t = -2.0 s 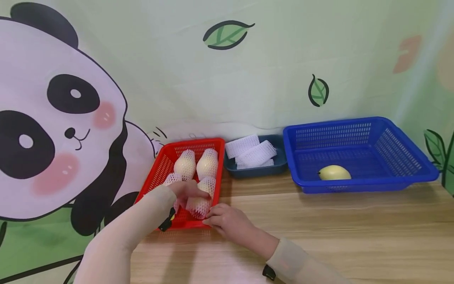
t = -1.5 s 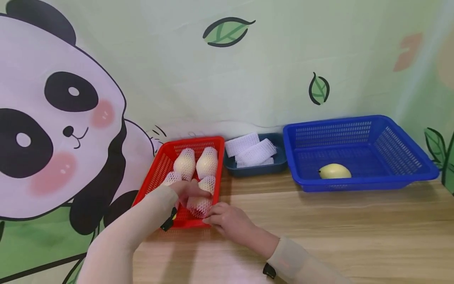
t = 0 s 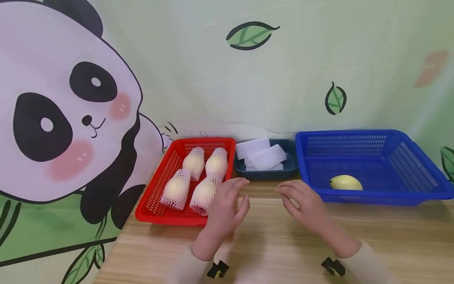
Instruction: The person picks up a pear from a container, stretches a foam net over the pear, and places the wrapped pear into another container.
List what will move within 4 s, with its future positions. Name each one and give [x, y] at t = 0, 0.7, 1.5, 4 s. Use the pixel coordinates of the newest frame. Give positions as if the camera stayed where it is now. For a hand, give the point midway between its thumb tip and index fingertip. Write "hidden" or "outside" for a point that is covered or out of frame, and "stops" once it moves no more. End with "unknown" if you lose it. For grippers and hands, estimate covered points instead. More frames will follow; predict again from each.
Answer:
left hand: [245, 186] [282, 189] [308, 187] [308, 188]
right hand: [272, 189] [303, 160] [325, 168] unknown

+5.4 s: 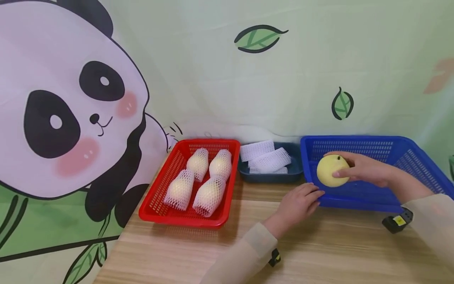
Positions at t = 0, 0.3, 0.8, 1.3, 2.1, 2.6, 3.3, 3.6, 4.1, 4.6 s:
yellow pear: [333, 170] [326, 169] [306, 172] [286, 184] [278, 195] [278, 195] [277, 195] [277, 195] [276, 194] [281, 196]
left hand: [312, 193] [311, 196] [289, 202] [262, 206] [251, 210] [254, 211] [244, 201] [238, 188] [244, 158] [260, 136]
right hand: [318, 164] [312, 161] [294, 164] [275, 175] [269, 186] [270, 188] [269, 186] [268, 186] [269, 184] [279, 191]

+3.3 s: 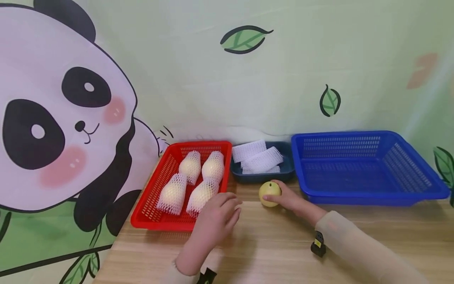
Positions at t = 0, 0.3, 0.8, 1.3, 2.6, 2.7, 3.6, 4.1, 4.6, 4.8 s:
white foam net sleeve: [263, 161] [263, 161] [263, 161] [263, 161] [265, 160] [267, 159] [257, 142] [247, 161] [258, 172] [264, 174]
left hand: [237, 202] [230, 189] [235, 159] [251, 136] [251, 160] [252, 158] [247, 140] [235, 159] [246, 171] [253, 175]
right hand: [262, 186] [261, 185] [263, 184] [272, 190] [283, 229] [282, 229] [280, 216] [281, 204] [260, 191] [257, 187]

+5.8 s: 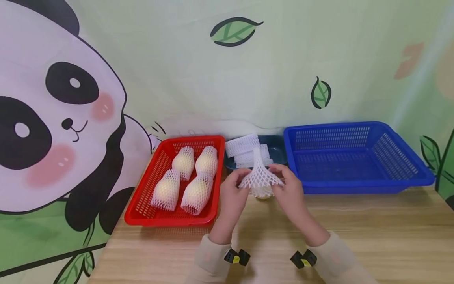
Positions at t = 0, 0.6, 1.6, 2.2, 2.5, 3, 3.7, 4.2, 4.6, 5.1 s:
yellow pear: [263, 190] [263, 190] [263, 190] [263, 190] [263, 190] [263, 186] [263, 186] [260, 181] [255, 179] [244, 169]
white foam net sleeve: [260, 173] [260, 171] [263, 184] [264, 179] [264, 180] [263, 184] [263, 186] [261, 183] [256, 180] [244, 168]
left hand: [245, 173] [237, 171] [249, 186] [250, 184] [251, 186] [252, 190] [255, 183] [254, 180] [249, 176] [236, 167]
right hand: [266, 172] [276, 168] [273, 191] [269, 186] [270, 190] [268, 196] [267, 185] [272, 186] [273, 192] [265, 191]

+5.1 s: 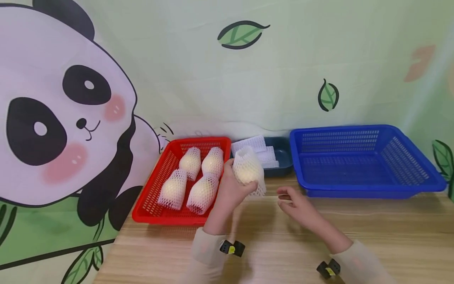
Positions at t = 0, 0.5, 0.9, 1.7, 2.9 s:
yellow pear: [248, 170] [220, 164] [204, 156] [188, 152] [191, 168]
white foam net sleeve: [249, 170] [220, 164] [204, 156] [188, 153] [191, 168]
left hand: [241, 168] [217, 161] [201, 157] [188, 148] [195, 164]
right hand: [270, 193] [251, 195] [226, 208] [207, 217] [208, 217]

